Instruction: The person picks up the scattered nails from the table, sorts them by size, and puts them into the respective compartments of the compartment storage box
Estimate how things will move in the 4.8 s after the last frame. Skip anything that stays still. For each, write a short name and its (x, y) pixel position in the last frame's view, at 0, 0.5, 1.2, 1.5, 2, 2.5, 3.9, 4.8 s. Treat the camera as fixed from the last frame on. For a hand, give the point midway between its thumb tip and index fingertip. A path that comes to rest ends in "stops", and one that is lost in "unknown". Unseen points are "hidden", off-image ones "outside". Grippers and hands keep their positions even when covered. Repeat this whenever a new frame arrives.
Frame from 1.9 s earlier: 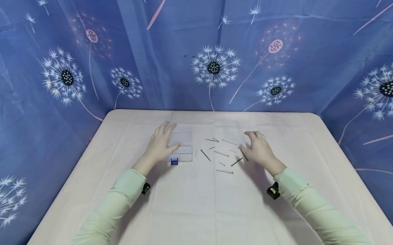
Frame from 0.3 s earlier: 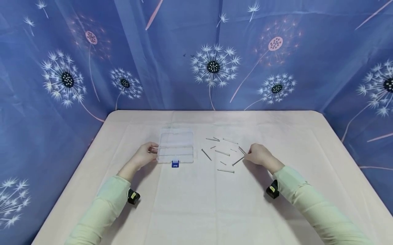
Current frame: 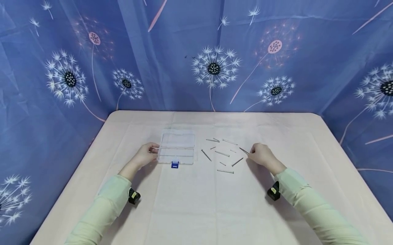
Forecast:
long metal nail: (244, 151) (245, 152) (229, 148) (214, 144) (194, 146) (186, 146) (185, 150) (185, 150)
right hand: (253, 155) (255, 149) (239, 146) (224, 144) (205, 144) (195, 143) (223, 156) (235, 172)

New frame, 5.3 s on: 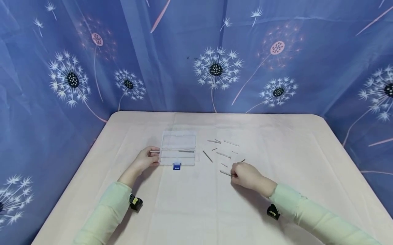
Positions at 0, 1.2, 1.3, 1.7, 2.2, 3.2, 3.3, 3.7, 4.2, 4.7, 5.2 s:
long metal nail: (226, 174) (218, 169) (216, 166) (204, 158) (190, 150) (186, 152) stops
right hand: (237, 177) (228, 170) (227, 169) (216, 161) (200, 152) (191, 149) (192, 149) (199, 146) (209, 155) (211, 159) (211, 162)

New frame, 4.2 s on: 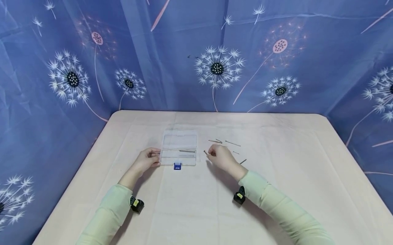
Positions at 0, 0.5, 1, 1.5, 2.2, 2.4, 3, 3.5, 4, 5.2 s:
long metal nail: (207, 154) (206, 156) (203, 158) (204, 157) (205, 148) (204, 147) (194, 148) (189, 152) (189, 152) hidden
right hand: (210, 155) (212, 159) (212, 162) (214, 160) (214, 148) (213, 147) (202, 148) (196, 150) (197, 151) (231, 160)

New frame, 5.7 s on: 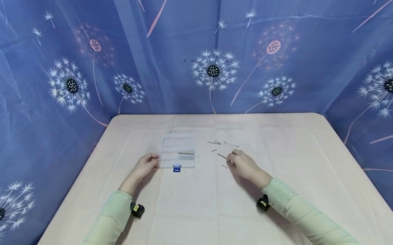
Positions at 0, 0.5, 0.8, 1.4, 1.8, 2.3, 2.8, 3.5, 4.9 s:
long metal nail: (222, 156) (223, 156) (223, 155) (224, 156) (223, 156) (224, 158) (225, 156) (223, 160) (197, 149)
right hand: (232, 162) (233, 163) (235, 163) (233, 160) (233, 160) (234, 163) (234, 159) (233, 158) (206, 149)

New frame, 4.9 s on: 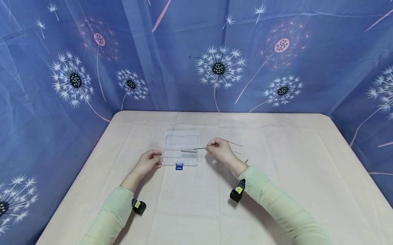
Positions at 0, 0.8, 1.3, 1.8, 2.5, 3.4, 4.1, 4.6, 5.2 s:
long metal nail: (200, 148) (190, 149) (188, 152) (189, 152) hidden hidden hidden hidden hidden
right hand: (210, 148) (198, 147) (194, 148) (195, 147) (206, 143) (223, 140) (225, 146) (226, 140) (222, 137)

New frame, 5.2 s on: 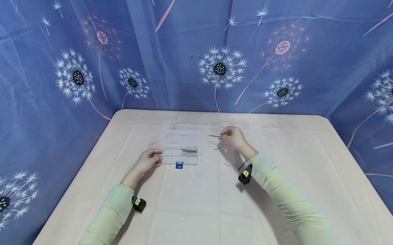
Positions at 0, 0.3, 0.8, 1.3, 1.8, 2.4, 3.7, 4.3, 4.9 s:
long metal nail: (215, 136) (206, 139) (194, 144) (189, 148) (189, 151) hidden hidden hidden hidden
long metal nail: (235, 143) (235, 143) (235, 143) (235, 143) (235, 143) hidden (233, 144) (234, 143) (225, 138)
right hand: (222, 136) (215, 138) (203, 142) (196, 145) (195, 146) (220, 136) (242, 148) (243, 144) (233, 139)

